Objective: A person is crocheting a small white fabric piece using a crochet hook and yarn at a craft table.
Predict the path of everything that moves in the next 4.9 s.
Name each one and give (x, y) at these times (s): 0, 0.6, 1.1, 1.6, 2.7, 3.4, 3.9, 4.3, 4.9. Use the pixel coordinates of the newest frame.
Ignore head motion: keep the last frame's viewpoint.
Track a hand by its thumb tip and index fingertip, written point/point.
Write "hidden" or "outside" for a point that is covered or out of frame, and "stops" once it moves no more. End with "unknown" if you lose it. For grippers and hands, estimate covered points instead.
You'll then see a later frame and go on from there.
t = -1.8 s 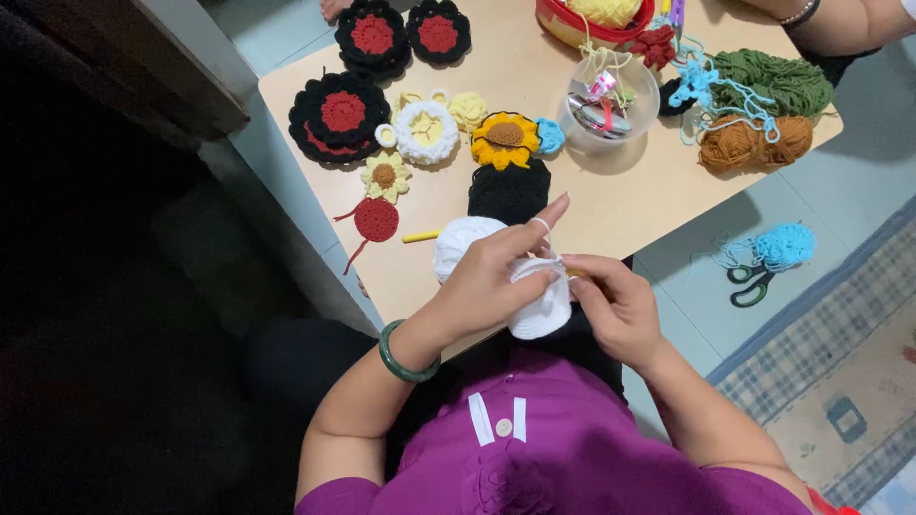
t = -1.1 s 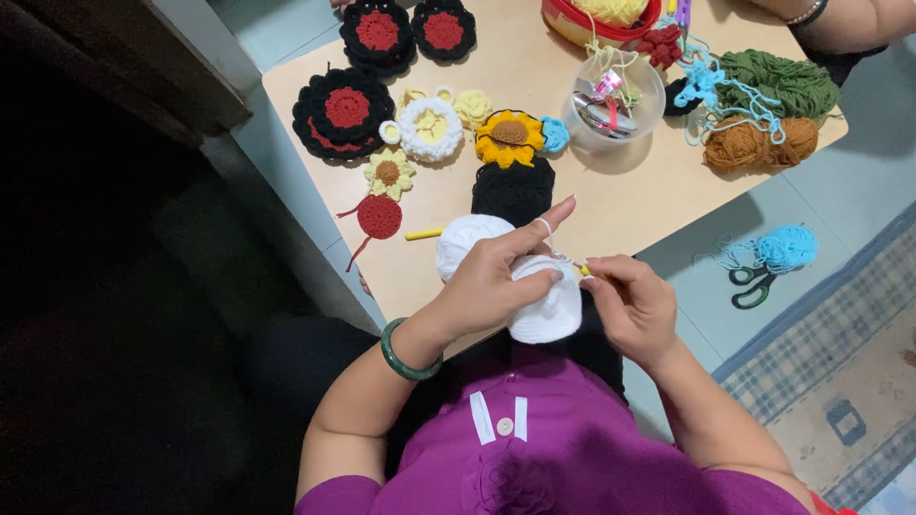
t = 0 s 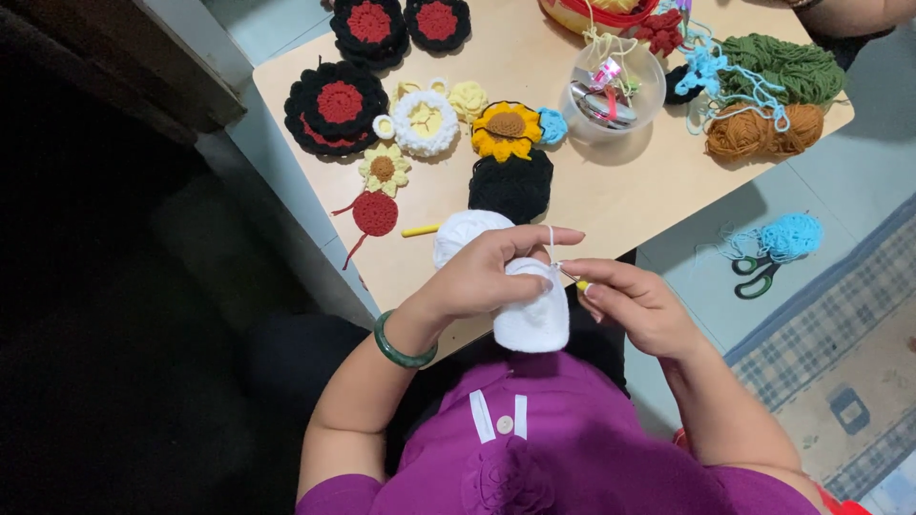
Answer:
white crocheted piece: (532, 310) (536, 304) (528, 306) (556, 272) (530, 294) (546, 297) (529, 302) (526, 309) (534, 312)
yellow-handled metal crochet hook: (581, 285) (588, 277) (581, 269) (575, 261) (580, 282) (578, 270) (586, 271) (591, 287) (588, 284)
left hand: (545, 285)/(577, 238) (539, 265)/(561, 238) (532, 263)/(556, 246) (551, 250)/(570, 221) (538, 266)/(555, 233) (559, 271)/(561, 195) (540, 275)/(560, 202) (537, 278)/(573, 224) (539, 269)/(563, 233)
right hand: (591, 288)/(562, 266) (595, 284)/(567, 262) (615, 287)/(560, 263) (581, 270)/(565, 238) (591, 289)/(559, 260) (584, 275)/(577, 258) (595, 273)/(585, 264) (603, 292)/(589, 271) (596, 284)/(559, 263)

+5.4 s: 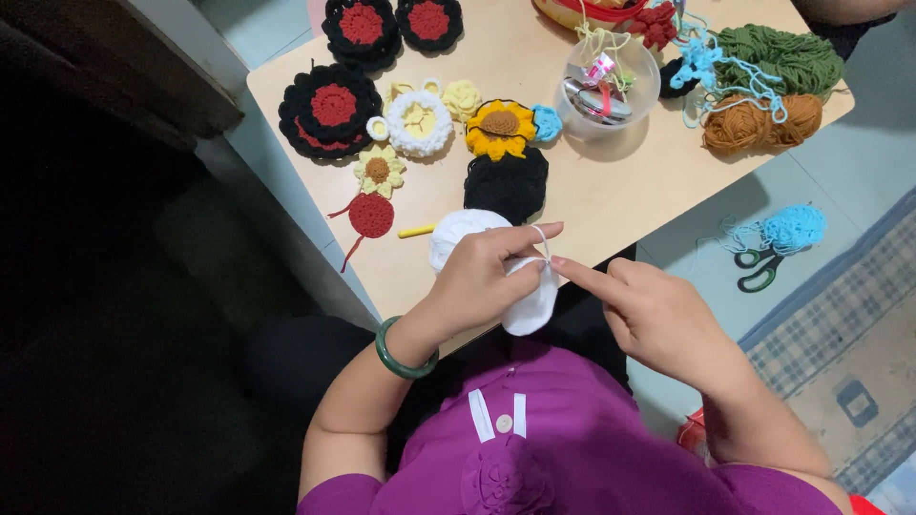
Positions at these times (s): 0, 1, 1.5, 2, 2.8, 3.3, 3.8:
white crocheted piece: (531, 299) (537, 289) (526, 296) (555, 278) (514, 292) (553, 306) (530, 306)
yellow-handled metal crochet hook: hidden hidden (579, 282) (578, 262) (574, 264) (582, 273) hidden
left hand: (538, 263)/(556, 235) (539, 260)/(538, 200) (526, 262)/(543, 218) (558, 264)/(570, 255) (530, 271)/(551, 224) (555, 283)/(569, 238) (537, 268)/(551, 252)
right hand: (614, 291)/(560, 260) (588, 266)/(554, 244) (585, 285)/(551, 254) (588, 269)/(573, 246) (589, 269)/(572, 262) (592, 280)/(565, 257) (603, 276)/(561, 262)

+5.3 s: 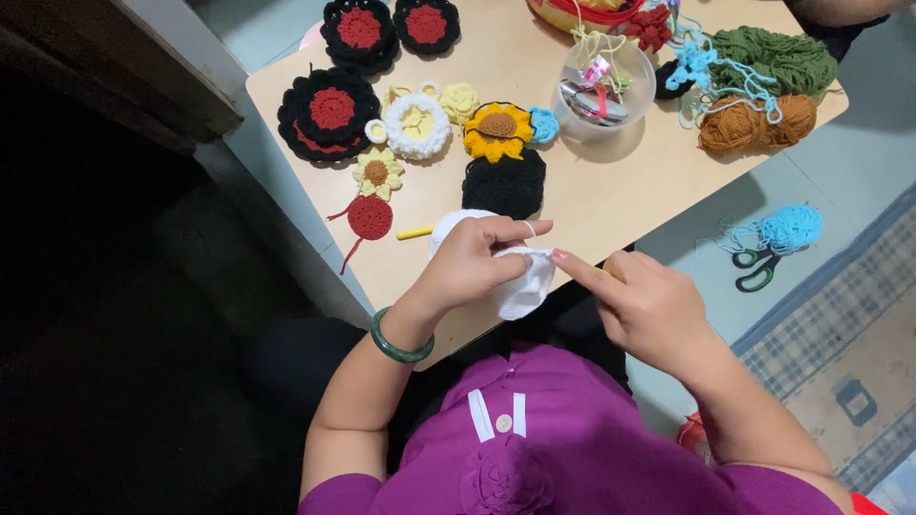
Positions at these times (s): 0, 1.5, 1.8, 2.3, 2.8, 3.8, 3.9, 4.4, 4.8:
white crocheted piece: (525, 285) (543, 283) (547, 286) (548, 288) (526, 280) (548, 299) (548, 278) (519, 283) (511, 280)
yellow-handled metal crochet hook: hidden hidden hidden (571, 265) (564, 263) hidden hidden (553, 258) (535, 258)
left hand: (530, 262)/(543, 229) (558, 297)/(568, 204) (551, 270)/(568, 193) (547, 260)/(550, 181) (531, 263)/(543, 199) (516, 291)/(528, 280) (539, 295)/(540, 248) (535, 259)/(532, 193) (524, 250)/(535, 213)
right hand: (604, 276)/(559, 255) (588, 279)/(554, 248) (581, 279)/(549, 254) (583, 273)/(560, 242) (575, 268)/(551, 249) (608, 301)/(577, 286) (599, 276)/(572, 258) (566, 264)/(541, 238) (544, 261)/(523, 231)

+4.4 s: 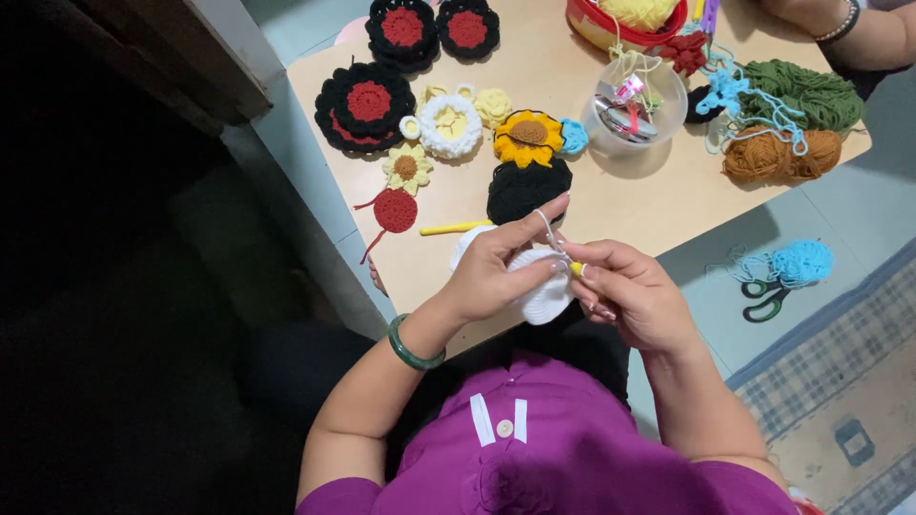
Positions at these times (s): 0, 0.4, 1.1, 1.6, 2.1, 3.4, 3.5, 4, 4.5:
white crocheted piece: (541, 288) (535, 283) (524, 292) (511, 296) (542, 305) (540, 269) (542, 275) (527, 284) (541, 288)
yellow-handled metal crochet hook: (575, 266) (558, 265) (568, 264) (571, 275) (571, 279) (566, 260) (565, 260) (595, 274) (572, 271)
left hand: (558, 266)/(563, 200) (550, 255)/(565, 219) (534, 268)/(544, 201) (524, 273)/(547, 209) (549, 276)/(566, 222) (547, 251)/(532, 184) (553, 252)/(525, 184) (531, 256)/(540, 188) (551, 268)/(567, 232)
right hand: (587, 274)/(565, 246) (566, 268)/(547, 238) (574, 269)/(569, 255) (578, 283)/(570, 269) (582, 285)/(560, 257) (573, 267)/(562, 232) (572, 267)/(563, 236) (599, 280)/(555, 250) (581, 277)/(566, 259)

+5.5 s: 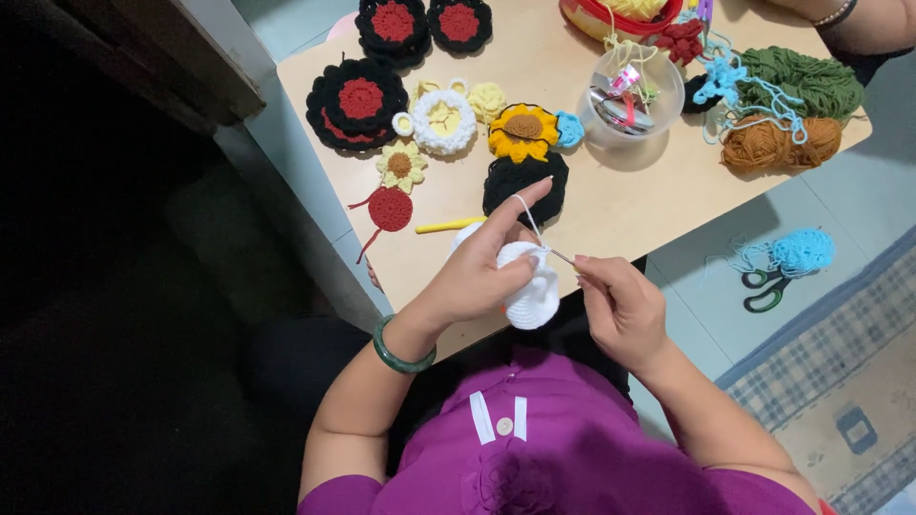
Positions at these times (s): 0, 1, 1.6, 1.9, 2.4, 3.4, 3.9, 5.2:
white crocheted piece: (528, 288) (534, 289) (522, 290) (526, 276) (536, 264) (522, 276) (539, 270) (542, 310)
yellow-handled metal crochet hook: (574, 265) (576, 272) (573, 268) (571, 265) (568, 261) (567, 266) (567, 268) (578, 283)
left hand: (529, 266)/(547, 186) (536, 249)/(540, 192) (529, 252)/(538, 198) (533, 248)/(543, 196) (544, 249)/(502, 175) (528, 250)/(529, 170) (557, 272)/(572, 216) (546, 283)/(553, 207)
right hand: (584, 272)/(574, 261) (584, 279)/(558, 246) (604, 284)/(555, 257) (586, 278)/(552, 247) (574, 271)/(561, 233) (589, 280)/(551, 248) (575, 274)/(557, 251) (587, 289)/(564, 259)

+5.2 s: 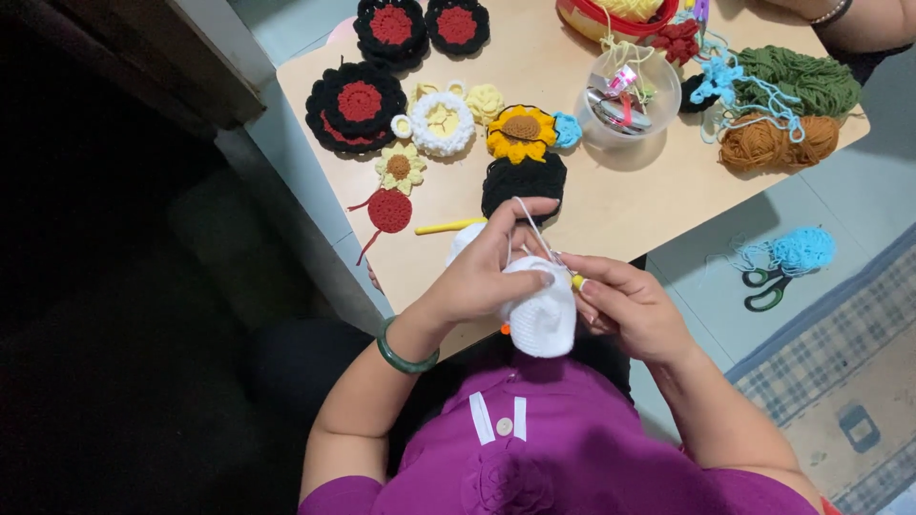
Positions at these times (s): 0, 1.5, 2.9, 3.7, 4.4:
white crocheted piece: (541, 309) (529, 265) (537, 281) (518, 304) (528, 311)
yellow-handled metal crochet hook: (577, 282) (559, 263) (566, 262) (576, 281) (581, 287)
left hand: (545, 282)/(551, 207) (536, 251)/(510, 197) (549, 276)/(543, 191) (517, 279)/(543, 211) (533, 273)/(543, 210)
right hand: (586, 288)/(562, 258) (568, 272)/(551, 234) (571, 271)/(564, 245) (590, 284)/(576, 274) (588, 294)/(558, 272)

